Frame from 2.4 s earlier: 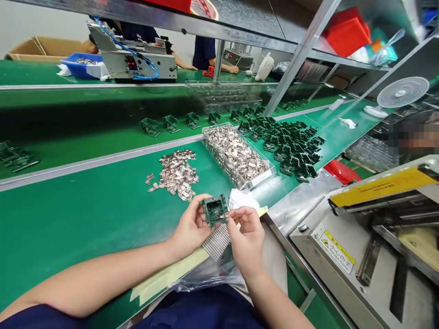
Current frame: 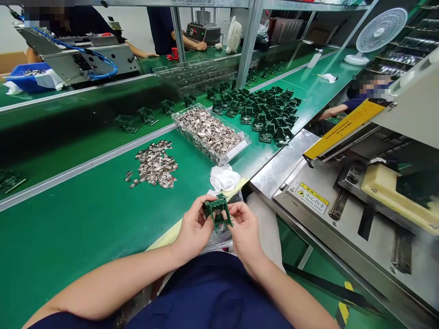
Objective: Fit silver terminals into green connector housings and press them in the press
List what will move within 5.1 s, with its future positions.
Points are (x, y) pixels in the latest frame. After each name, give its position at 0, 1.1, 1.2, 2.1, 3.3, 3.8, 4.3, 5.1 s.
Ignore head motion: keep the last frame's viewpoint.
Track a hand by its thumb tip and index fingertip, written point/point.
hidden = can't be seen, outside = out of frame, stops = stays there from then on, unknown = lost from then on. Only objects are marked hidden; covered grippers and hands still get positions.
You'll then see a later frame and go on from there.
green connector housing: (415, 187) (415, 187) (415, 187) (415, 187) (289, 209) (217, 166) (160, 147) (109, 130)
green connector housing: (218, 212) (215, 194) (214, 195) (299, 243) outside hidden hidden hidden
ribbed silver sheet of small metal pieces: (198, 212) (198, 212) (198, 212) (198, 212) (198, 212) (198, 212) (199, 217) (201, 197)
left hand: (218, 213)/(216, 201) (216, 199)/(212, 187) (214, 200)/(211, 187) (283, 235)/(293, 209) (283, 221)/(293, 198) (212, 180)/(218, 157) unknown
right hand: (221, 211)/(231, 213) (224, 202)/(224, 203) (218, 200)/(218, 201) (304, 270)/(318, 227) unknown

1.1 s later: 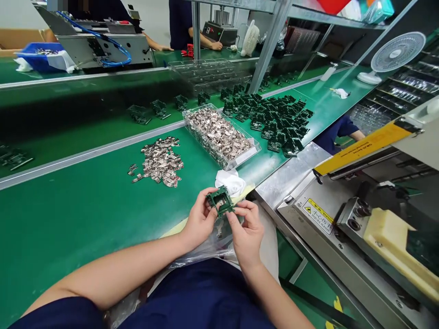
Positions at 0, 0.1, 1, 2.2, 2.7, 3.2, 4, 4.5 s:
green connector housing: (425, 249) (425, 249) (425, 249) (286, 222) (231, 173) (177, 147) (118, 120) (118, 120)
green connector housing: (221, 201) (221, 202) (306, 265) outside hidden hidden hidden hidden
ribbed silver sheet of small metal pieces: (197, 221) (197, 221) (197, 221) (197, 221) (197, 221) (196, 220) (203, 201) (202, 217)
left hand: (222, 207)/(218, 192) (220, 207)/(218, 193) (293, 256)/(304, 228) (289, 237)/(300, 214) (220, 186)/(230, 163) unknown
right hand: (229, 211)/(230, 212) (223, 207)/(223, 208) (313, 298)/(331, 253) unknown

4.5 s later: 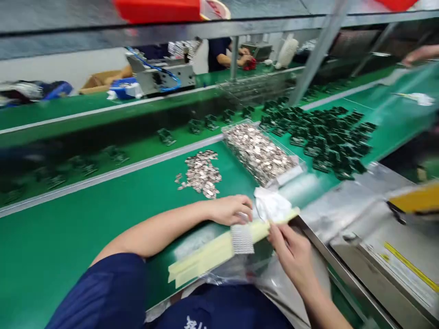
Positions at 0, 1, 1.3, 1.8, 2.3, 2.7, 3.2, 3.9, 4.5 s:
green connector housing: (115, 154) (110, 156) (159, 181) (238, 209) (246, 216) (255, 224) (258, 233) (255, 235) (249, 210)
small silver terminal: hidden (211, 174) (213, 179) (263, 223) (255, 231) (263, 233) hidden hidden hidden
left hand: (246, 223)/(252, 223) (133, 158)/(113, 161) (174, 185)/(159, 180) (251, 224)/(233, 208) (257, 225)/(239, 210) (257, 235)/(248, 212) (255, 235)/(251, 220) (259, 238)/(252, 222) (253, 213)/(243, 201)
right hand: (268, 226)/(266, 236) (213, 177)/(211, 177) (217, 181)/(214, 183) (266, 230)/(259, 225) (256, 237)/(258, 233) (267, 233)/(265, 233) (262, 235)/(261, 236) (260, 236)/(264, 237) (251, 251)/(244, 262)

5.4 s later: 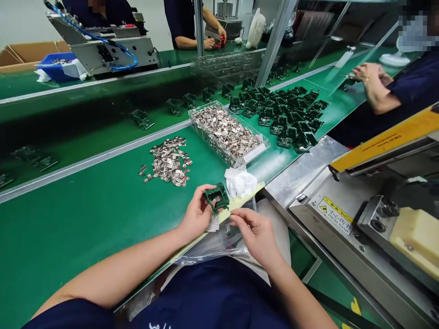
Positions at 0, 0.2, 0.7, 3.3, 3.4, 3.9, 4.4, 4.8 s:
green connector housing: hidden hidden hidden (122, 120) (128, 122) (137, 121) stops
green connector housing: (34, 159) (34, 159) (34, 159) (34, 159) (34, 159) (34, 159) (16, 138) (171, 185)
small silver terminal: hidden hidden hidden hidden hidden (181, 156) (175, 161) (198, 191)
left hand: (218, 201)/(214, 190) (214, 203)/(214, 192) (214, 210)/(214, 196) (128, 123)/(112, 116) (135, 126)/(118, 119) (71, 161)/(35, 155) (79, 151)/(47, 149) (192, 200)/(182, 179)
right hand: (233, 216)/(227, 216) (228, 206)/(223, 205) (220, 204)/(227, 207) (234, 181)/(230, 178) (209, 165)/(206, 167) (185, 156)/(187, 160) (174, 161)/(185, 163) (201, 193)/(206, 188)

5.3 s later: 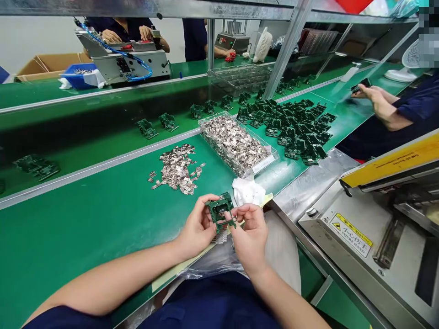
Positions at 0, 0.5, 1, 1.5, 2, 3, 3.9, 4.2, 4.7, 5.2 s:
green connector housing: (221, 211) (220, 213) (222, 218) (220, 199) (232, 206) (236, 217) (276, 234) (288, 239) (299, 248) (317, 257)
left hand: (226, 222)/(219, 201) (220, 215)/(216, 203) (225, 220)/(220, 208) (218, 205)/(218, 192) (225, 210)/(229, 197) (233, 222)/(232, 206) (269, 240)/(265, 221) (281, 245)/(274, 225) (296, 255)/(284, 230) (313, 262)/(300, 237)
right hand: (228, 214)/(238, 211) (227, 216)/(233, 214) (225, 219)/(237, 222) (234, 235)/(231, 242) (220, 249)/(219, 259) (239, 219)/(235, 224) (269, 229)/(276, 240) (283, 234)/(288, 250) (294, 257)/(291, 244) (313, 279)/(358, 268)

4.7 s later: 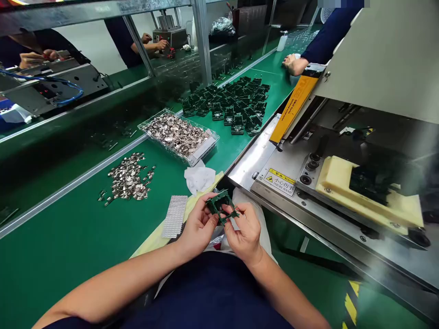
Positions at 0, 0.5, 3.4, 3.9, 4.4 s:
green connector housing: (222, 207) (232, 208) hidden hidden hidden
green connector housing: outside outside outside outside (74, 199)
small silver terminal: hidden hidden hidden (162, 167) (155, 193)
left hand: (223, 213)/(218, 197) (231, 213)/(230, 197) (64, 177)/(46, 175) (33, 195)/outside (132, 206)/(124, 196)
right hand: (228, 216)/(222, 206) (240, 227)/(260, 204) (153, 164)/(148, 165) (164, 165)/(163, 168) (155, 192)/(161, 194)

